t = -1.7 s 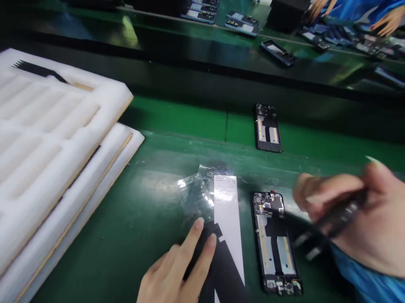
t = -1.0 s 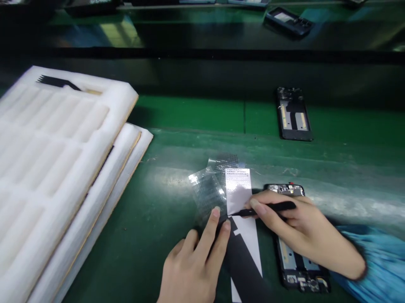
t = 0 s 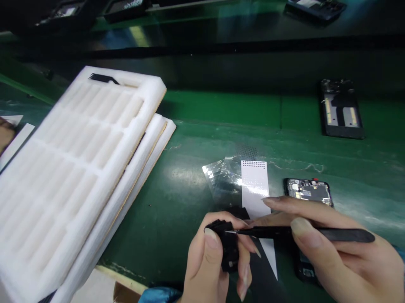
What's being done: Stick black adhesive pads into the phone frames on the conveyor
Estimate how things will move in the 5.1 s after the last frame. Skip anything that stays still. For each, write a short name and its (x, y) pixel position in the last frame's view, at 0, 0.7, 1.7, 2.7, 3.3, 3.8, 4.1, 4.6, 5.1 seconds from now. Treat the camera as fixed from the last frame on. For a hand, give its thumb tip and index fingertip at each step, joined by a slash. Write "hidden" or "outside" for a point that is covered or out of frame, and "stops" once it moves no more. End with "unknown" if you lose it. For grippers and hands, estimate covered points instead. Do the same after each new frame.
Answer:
black tweezers: (301, 233) (297, 212) (250, 224) (298, 265) (328, 160) (311, 156) (314, 158) (310, 163) (312, 159)
small black plastic module: (225, 244) (175, 226) hidden (227, 270) (219, 226) (242, 179) stops
left hand: (210, 229)/(242, 227) (187, 225)/(189, 209) (186, 262)/(213, 232) (236, 280)/(249, 256) (229, 232)/(232, 201) (230, 185)/(256, 169) stops
right hand: (287, 225)/(267, 206) (284, 210)/(267, 214) (244, 223)/(234, 225) (294, 256)/(272, 258) (324, 155)/(302, 168) (309, 146)/(291, 161) (308, 149)/(292, 163) (305, 158)/(292, 165) (305, 153)/(288, 164)

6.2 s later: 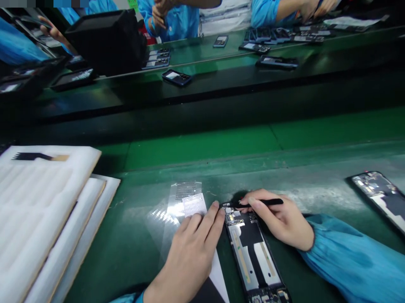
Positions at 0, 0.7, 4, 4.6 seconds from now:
black tweezers: (256, 203) (272, 170) (240, 211) (197, 226)
left hand: (197, 234)/(222, 211) outside/(266, 279) unknown
right hand: (251, 201)/(242, 205) (275, 154)/(265, 163) (251, 184)/(237, 210) (186, 224)/(191, 237)

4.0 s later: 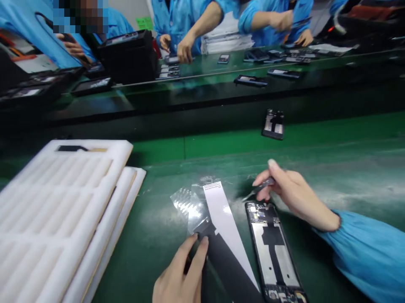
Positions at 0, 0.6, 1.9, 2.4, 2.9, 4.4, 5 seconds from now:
black tweezers: (259, 188) (222, 204) (251, 230) (257, 202) (220, 246) (242, 272) (251, 279)
small black plastic module: hidden hidden (212, 277) (158, 284) outside outside outside
right hand: (269, 164)/(255, 190) (213, 202)/(216, 215) (241, 221)/(220, 222) (242, 206)/(228, 215) (213, 246)/(210, 256) (232, 269)/(220, 292) (243, 285)/outside

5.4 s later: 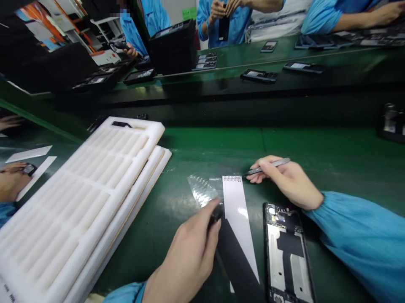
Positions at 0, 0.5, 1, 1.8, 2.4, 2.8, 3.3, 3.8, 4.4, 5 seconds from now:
black tweezers: (266, 167) (264, 170) (267, 170) (267, 177) (266, 172) (265, 175) (264, 172) (315, 206) (315, 206) (323, 186)
small black plastic module: (215, 217) (226, 193) (229, 194) (230, 194) (229, 193) (229, 194) (229, 195) (230, 195) (229, 196) hidden
left hand: (213, 224)/(220, 201) (215, 196)/(234, 184) (219, 199)/(236, 183) (218, 198)/(234, 183) (217, 198)/(233, 184) (216, 198)/(233, 184) (216, 200)/(234, 184) (216, 197)/(236, 183) (216, 196)/(236, 183) (233, 214)/(244, 201)
right hand: (260, 160)/(252, 171) (259, 168)/(253, 175) (259, 172)/(250, 175) (259, 175)/(247, 177) (260, 169)/(249, 175) (259, 173)/(251, 178) (258, 169)/(244, 170) (308, 203)/(290, 201) (303, 205)/(289, 199) (317, 193)/(296, 192)

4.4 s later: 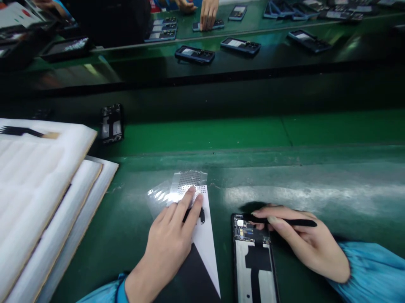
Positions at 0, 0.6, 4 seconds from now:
black tweezers: (282, 221) (290, 199) (234, 228)
left hand: (178, 217)/(200, 198) (189, 254)/(203, 232) (140, 273)/(165, 243)
right hand: (271, 219)/(256, 215) (284, 210)/(262, 206) (220, 225)/(216, 237)

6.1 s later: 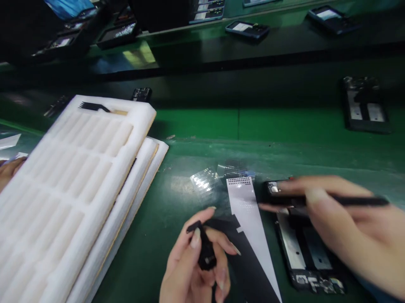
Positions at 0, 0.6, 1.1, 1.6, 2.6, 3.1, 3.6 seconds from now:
black tweezers: (323, 201) (284, 174) (289, 186) (285, 173) (331, 187) (258, 273) (248, 266)
small black plastic module: (204, 246) (235, 208) (238, 205) (235, 203) (198, 260) (177, 294) (183, 295)
left hand: (201, 230)/(212, 210) (218, 210)/(242, 189) (223, 208)/(244, 188) (218, 210)/(241, 189) unknown
right hand: (294, 192)/(273, 200) (277, 171)/(268, 178) (276, 185)/(263, 189) (275, 172)/(258, 172) (313, 183)/(301, 185) (249, 277)/(232, 273) (240, 265)/(225, 267)

